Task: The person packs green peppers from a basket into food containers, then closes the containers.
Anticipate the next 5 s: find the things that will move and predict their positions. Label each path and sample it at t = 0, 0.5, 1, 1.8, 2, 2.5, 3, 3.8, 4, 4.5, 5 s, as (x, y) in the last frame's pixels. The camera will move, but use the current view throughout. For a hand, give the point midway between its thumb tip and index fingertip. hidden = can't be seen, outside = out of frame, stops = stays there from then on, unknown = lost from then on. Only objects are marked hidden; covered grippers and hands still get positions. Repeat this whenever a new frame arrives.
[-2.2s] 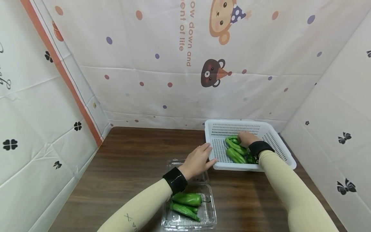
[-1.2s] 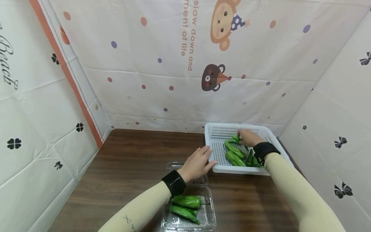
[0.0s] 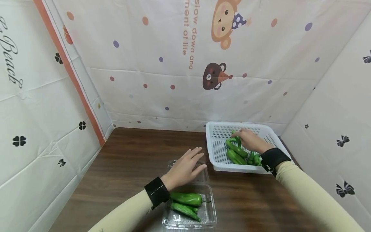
slender green pepper: (237, 139) (228, 142) (217, 152) (206, 168) (203, 170) (196, 179) (185, 193) (179, 210) (178, 211) (178, 215) (178, 215)
left hand: (206, 161) (205, 163) (204, 169) (197, 183) (194, 186) (184, 194) (176, 207) (174, 211) (175, 211) stops
right hand: (238, 139) (232, 144) (221, 156) (210, 173) (207, 177) (201, 186) (188, 201) (179, 221) (178, 221) (182, 222) (183, 221)

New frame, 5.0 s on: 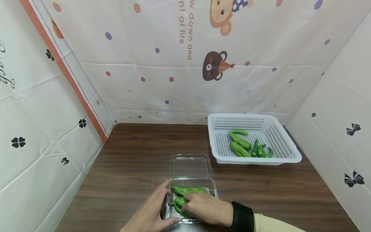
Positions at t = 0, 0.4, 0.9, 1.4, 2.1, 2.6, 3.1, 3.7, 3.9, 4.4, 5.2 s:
slender green pepper: (181, 211) (182, 211) (187, 214) (188, 217) stops
left hand: (177, 211) (177, 211) (179, 204) (195, 181) (217, 157) (223, 151) stops
right hand: (186, 217) (187, 217) (186, 210) (193, 181) (217, 132) (230, 122) (237, 124) (240, 127) (240, 128) (242, 132) (243, 135)

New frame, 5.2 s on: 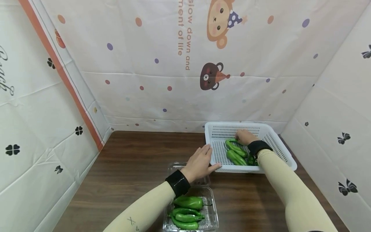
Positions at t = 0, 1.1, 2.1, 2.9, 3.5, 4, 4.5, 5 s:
slender curved green pepper: (233, 140) (235, 136) (231, 138) (225, 148) (218, 160) (212, 167) (207, 177) (202, 184)
left hand: (219, 157) (219, 157) (219, 157) (217, 160) (210, 168) (204, 175) (194, 184) (188, 192)
right hand: (239, 142) (242, 139) (235, 142) (227, 153) (219, 163) (214, 172) (209, 182) (204, 190)

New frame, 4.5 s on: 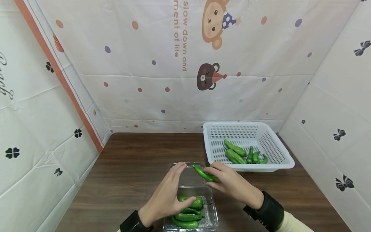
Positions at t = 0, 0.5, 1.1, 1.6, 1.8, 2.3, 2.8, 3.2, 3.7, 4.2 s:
slender curved green pepper: (205, 175) (200, 182) (196, 186) (190, 194) (189, 203) (184, 217) stops
left hand: (192, 182) (186, 191) (182, 195) (179, 201) (179, 203) (180, 207) (180, 207) unknown
right hand: (207, 181) (203, 188) (198, 192) (192, 202) (190, 209) (185, 224) stops

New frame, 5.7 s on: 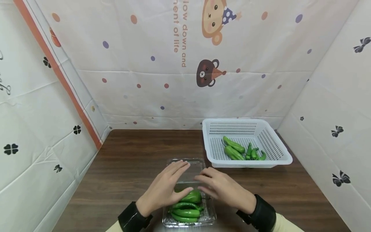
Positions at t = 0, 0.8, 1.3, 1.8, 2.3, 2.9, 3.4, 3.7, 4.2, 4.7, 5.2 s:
thick light green pepper: (234, 145) (234, 145) (234, 145) (234, 145) (234, 145) (230, 144) (227, 143) (227, 143) (227, 143) (228, 139) (226, 136)
left hand: (192, 178) (209, 161) (214, 154) (215, 150) (216, 150) (215, 150) (215, 151) (215, 151) (215, 151) (215, 150) (212, 148)
right hand: (198, 187) (223, 138) (229, 136) (232, 141) (235, 143) (234, 145) (235, 147) (235, 147) (236, 146) (235, 144) (233, 140)

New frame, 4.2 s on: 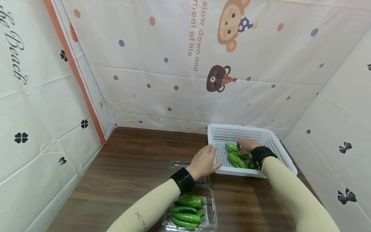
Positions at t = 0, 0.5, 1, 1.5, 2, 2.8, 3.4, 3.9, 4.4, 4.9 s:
thick light green pepper: (234, 150) (236, 146) (235, 142) (233, 141) (226, 150) (214, 170) (207, 182) (203, 187) (198, 194) (193, 200)
left hand: (220, 157) (221, 156) (218, 154) (215, 155) (213, 161) (199, 181) (187, 194) (185, 198) (185, 203) (185, 206)
right hand: (240, 153) (240, 151) (238, 147) (236, 145) (228, 155) (215, 176) (208, 190) (204, 195) (199, 202) (195, 208)

